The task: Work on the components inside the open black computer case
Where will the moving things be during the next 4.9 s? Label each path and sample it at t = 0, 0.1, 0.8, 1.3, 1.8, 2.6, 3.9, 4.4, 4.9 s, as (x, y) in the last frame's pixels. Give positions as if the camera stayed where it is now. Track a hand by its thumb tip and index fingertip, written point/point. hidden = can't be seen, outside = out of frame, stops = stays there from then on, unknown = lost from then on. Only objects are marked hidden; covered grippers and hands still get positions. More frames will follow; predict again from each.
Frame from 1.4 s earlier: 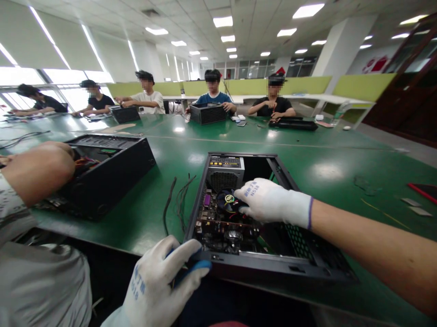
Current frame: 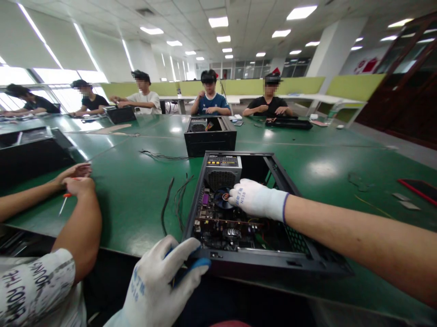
round black CPU cooler fan: (225, 198) (224, 198) (250, 186) (252, 183) hidden hidden hidden hidden hidden
left hand: (202, 264)/(197, 242) (203, 263)/(197, 243) (203, 263)/(197, 243) (202, 265)/(196, 243) (209, 219)/(213, 197) (225, 208)/(227, 199) stops
right hand: (238, 203)/(236, 205) (237, 204)/(236, 206) (264, 196)/(257, 193) (248, 182)/(254, 179) (258, 174)/(257, 172) (258, 177)/(257, 173) stops

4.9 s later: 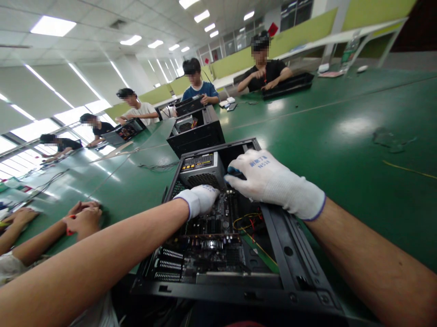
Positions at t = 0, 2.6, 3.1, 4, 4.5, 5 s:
black computer case with gray power supply: (196, 132) (196, 132) (196, 132) (193, 134) (196, 141) (208, 171)
left hand: (213, 208)/(218, 200) (173, 250)/(176, 244) (213, 211)/(211, 214) (222, 206)/(221, 206) (220, 206)/(220, 206) (199, 226)/(199, 227)
right hand: (229, 178)/(233, 172) (190, 199)/(192, 188) (219, 179)/(225, 168) (189, 142)/(191, 129) (189, 150)/(194, 140) (195, 196)/(202, 182)

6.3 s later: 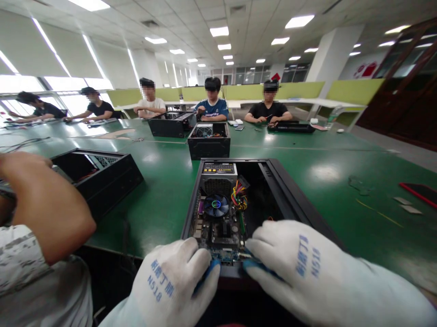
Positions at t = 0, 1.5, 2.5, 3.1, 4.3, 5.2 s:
black computer case with gray power supply: (249, 218) (253, 223) (253, 224) (252, 221) (264, 226) (264, 226)
CPU cooler fan with blue blades: (216, 205) (216, 205) (217, 199) (246, 192) hidden hidden
left hand: (211, 261)/(205, 271) (211, 260)/(205, 268) (211, 260)/(205, 268) (211, 260)/(206, 265) (227, 222)/(229, 209) (224, 215)/(226, 206)
right hand: (254, 262)/(251, 255) (236, 218)/(233, 203) (230, 214)/(226, 210) (252, 197)/(252, 197) (259, 188)/(257, 185) (260, 193)/(261, 193)

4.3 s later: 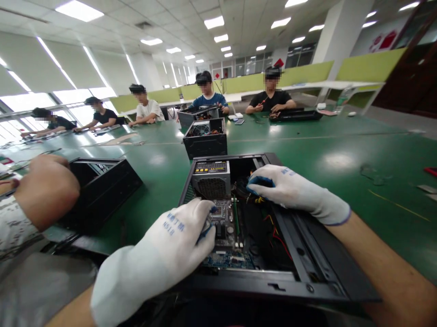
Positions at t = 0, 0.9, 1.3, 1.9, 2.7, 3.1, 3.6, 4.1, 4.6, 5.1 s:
left hand: (211, 227)/(215, 212) (219, 215)/(222, 206) (220, 214)/(220, 207) (217, 214)/(218, 207) (216, 214)/(218, 207) (216, 214)/(217, 207) (215, 209)/(218, 203) (210, 208)/(217, 200) (209, 210)/(216, 201) (216, 214)/(218, 206)
right hand: (249, 187)/(250, 183) (250, 192)/(254, 191) (249, 192)/(253, 190) (249, 193)/(255, 192) (248, 194)/(253, 192) stops

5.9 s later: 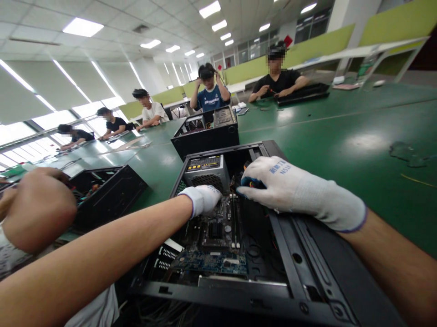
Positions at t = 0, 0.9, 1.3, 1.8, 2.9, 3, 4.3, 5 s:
black computer case with gray power supply: (238, 232) (238, 232) (238, 232) (227, 223) (136, 200) (130, 198) (103, 195) (103, 195)
black computer case with blue motherboard: (206, 133) (206, 133) (206, 133) (206, 133) (206, 133) (206, 133) (208, 138) (225, 178)
right hand: (240, 191)/(247, 187) (238, 190)/(247, 187) (240, 189)/(245, 184) (284, 185)/(291, 157) unknown

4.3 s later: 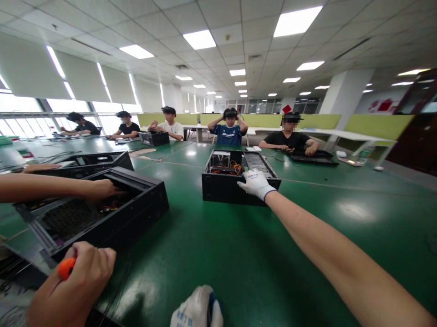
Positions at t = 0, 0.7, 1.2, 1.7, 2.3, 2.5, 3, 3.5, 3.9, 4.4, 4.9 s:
black computer case with blue motherboard: (239, 177) (278, 238) (333, 321) outside outside stops
square black CPU cooler fan: hidden outside outside outside (283, 274) (297, 275) (308, 286) (307, 290) stops
left hand: (101, 273)/(128, 265) (229, 310)/(224, 288) outside outside outside outside outside outside (277, 267)/(266, 248) (263, 281)/(265, 266) (260, 285)/(262, 261)
right hand: (238, 182)/(245, 178) (290, 285)/(302, 277) unknown

